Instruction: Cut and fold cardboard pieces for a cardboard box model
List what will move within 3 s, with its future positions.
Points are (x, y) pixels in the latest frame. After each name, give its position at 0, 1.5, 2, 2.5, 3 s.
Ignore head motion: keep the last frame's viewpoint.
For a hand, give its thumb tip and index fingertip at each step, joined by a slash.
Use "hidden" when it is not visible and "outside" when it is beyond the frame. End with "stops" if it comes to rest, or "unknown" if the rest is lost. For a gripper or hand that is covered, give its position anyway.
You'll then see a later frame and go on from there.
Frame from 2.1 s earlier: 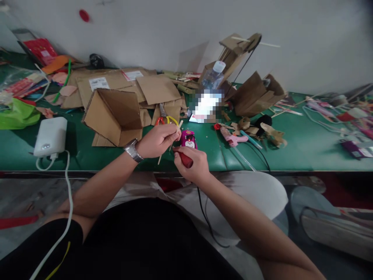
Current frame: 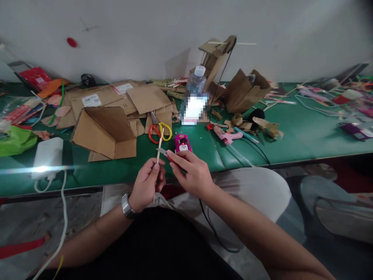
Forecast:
red utility knife: (175, 160) (172, 161) (180, 145) (172, 161) (172, 161)
thin wooden stick: (157, 166) (157, 166) (169, 181) (158, 167) (158, 167)
left hand: (160, 162)/(163, 166) (160, 161)/(161, 166) (171, 170)/(171, 178) (163, 158)/(160, 164) (163, 160)/(160, 168)
right hand: (173, 163)/(165, 152) (169, 163)/(162, 151) (175, 147)/(169, 137) (170, 163)/(163, 152) (168, 163)/(162, 152)

